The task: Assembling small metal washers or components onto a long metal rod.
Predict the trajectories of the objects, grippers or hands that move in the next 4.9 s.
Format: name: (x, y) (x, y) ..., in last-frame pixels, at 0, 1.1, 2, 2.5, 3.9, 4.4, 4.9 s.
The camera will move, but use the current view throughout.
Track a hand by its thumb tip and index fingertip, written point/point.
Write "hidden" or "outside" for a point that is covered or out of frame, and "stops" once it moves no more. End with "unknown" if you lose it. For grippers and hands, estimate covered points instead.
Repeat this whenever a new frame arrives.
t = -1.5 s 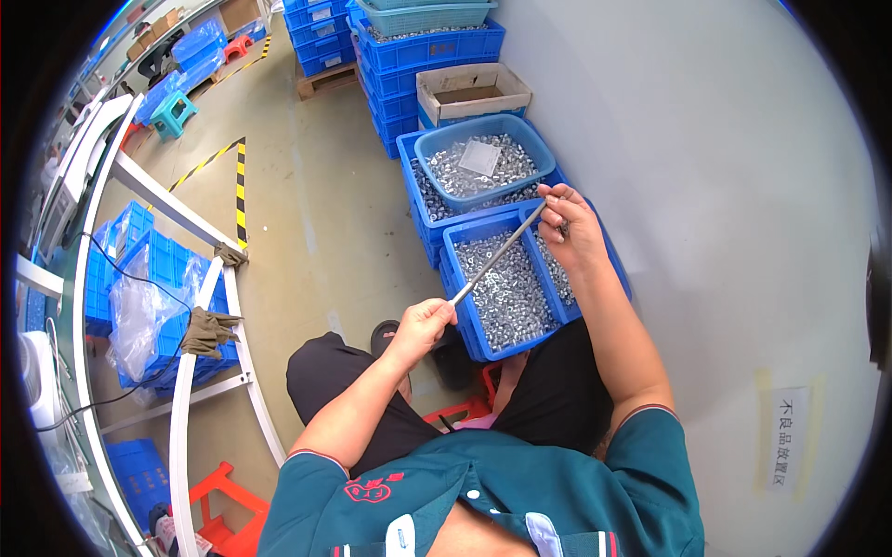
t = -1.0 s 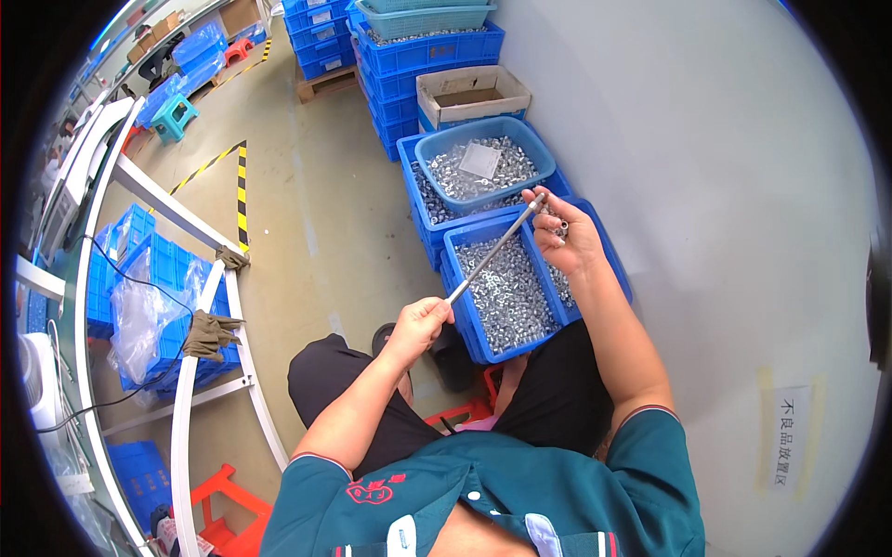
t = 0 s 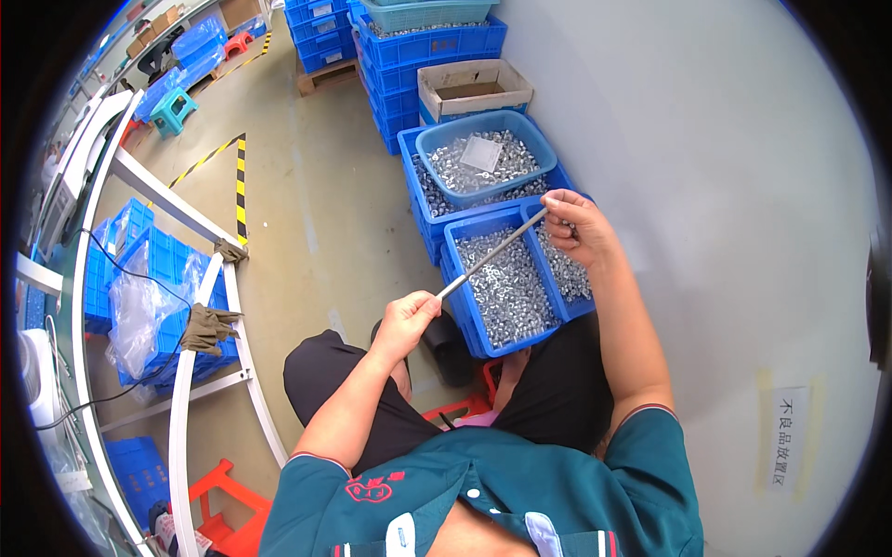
right hand: (551, 200)/(546, 199) (565, 191)/(551, 195) (544, 204)/(532, 215) (563, 190)/(553, 200) (551, 199)/(544, 207) (551, 201)/(551, 208) (547, 212)/(555, 217)

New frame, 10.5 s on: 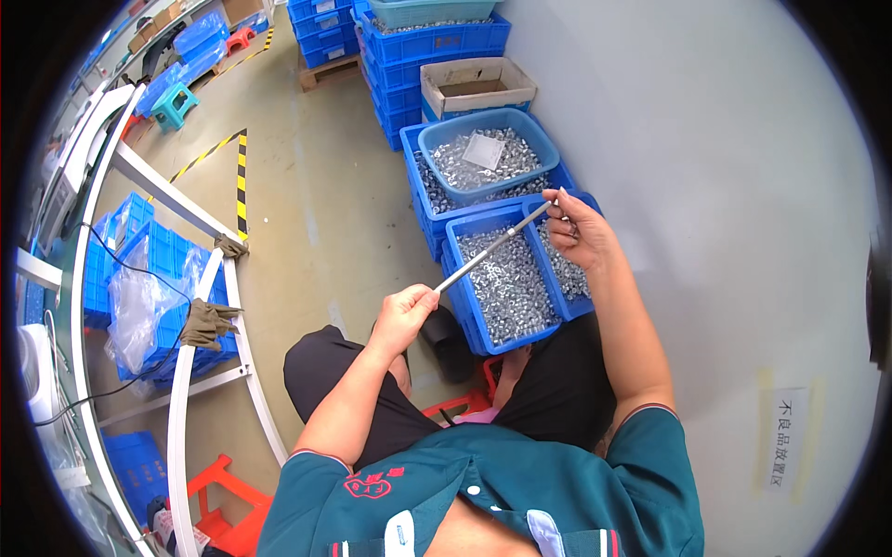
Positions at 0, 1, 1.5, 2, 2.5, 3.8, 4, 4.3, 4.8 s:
long metal rod: (492, 246) (492, 234) (479, 231) (481, 240) (494, 245) stops
handful of small metal rings: (569, 223) (547, 246) (537, 257) (547, 224) (559, 211) (561, 213) (564, 214) (554, 220) (564, 220)
right hand: (561, 192)/(548, 197) (491, 249)/(483, 257) (523, 235)/(520, 247) (542, 204)/(534, 207) (558, 185)/(545, 188) (560, 191)/(546, 195) (562, 192)/(549, 192) (547, 197)/(528, 203) (556, 199)/(550, 202)

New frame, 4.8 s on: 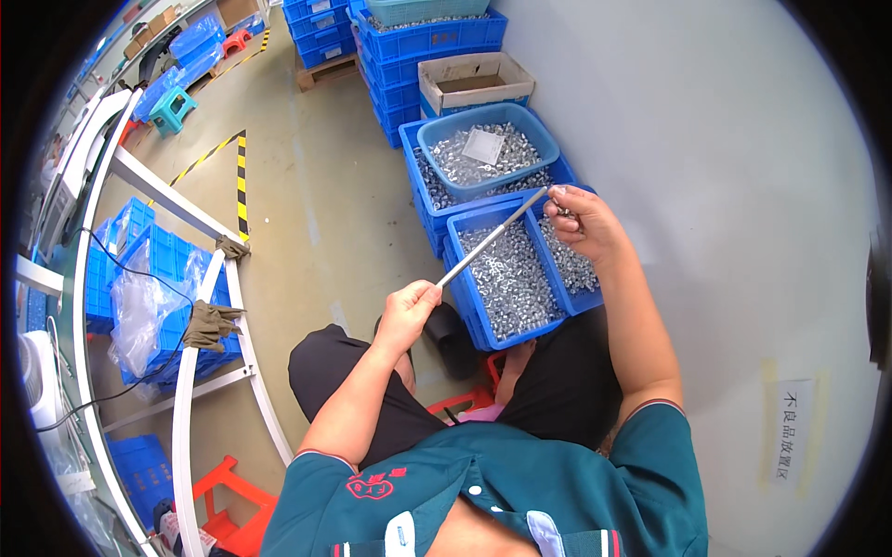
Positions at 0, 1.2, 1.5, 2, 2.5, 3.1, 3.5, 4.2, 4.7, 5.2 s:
handful of small metal rings: (566, 213) (562, 215) (562, 203) (562, 221) (562, 215) (559, 222) (548, 240) (561, 215) (554, 210) (560, 215)
right hand: (558, 192)/(552, 196) (554, 190)/(540, 192) (559, 184)/(543, 184) (545, 193)/(533, 194) (552, 195)/(543, 195) (545, 194)/(531, 198) (526, 224)/(517, 219) (555, 185)/(546, 191) stops

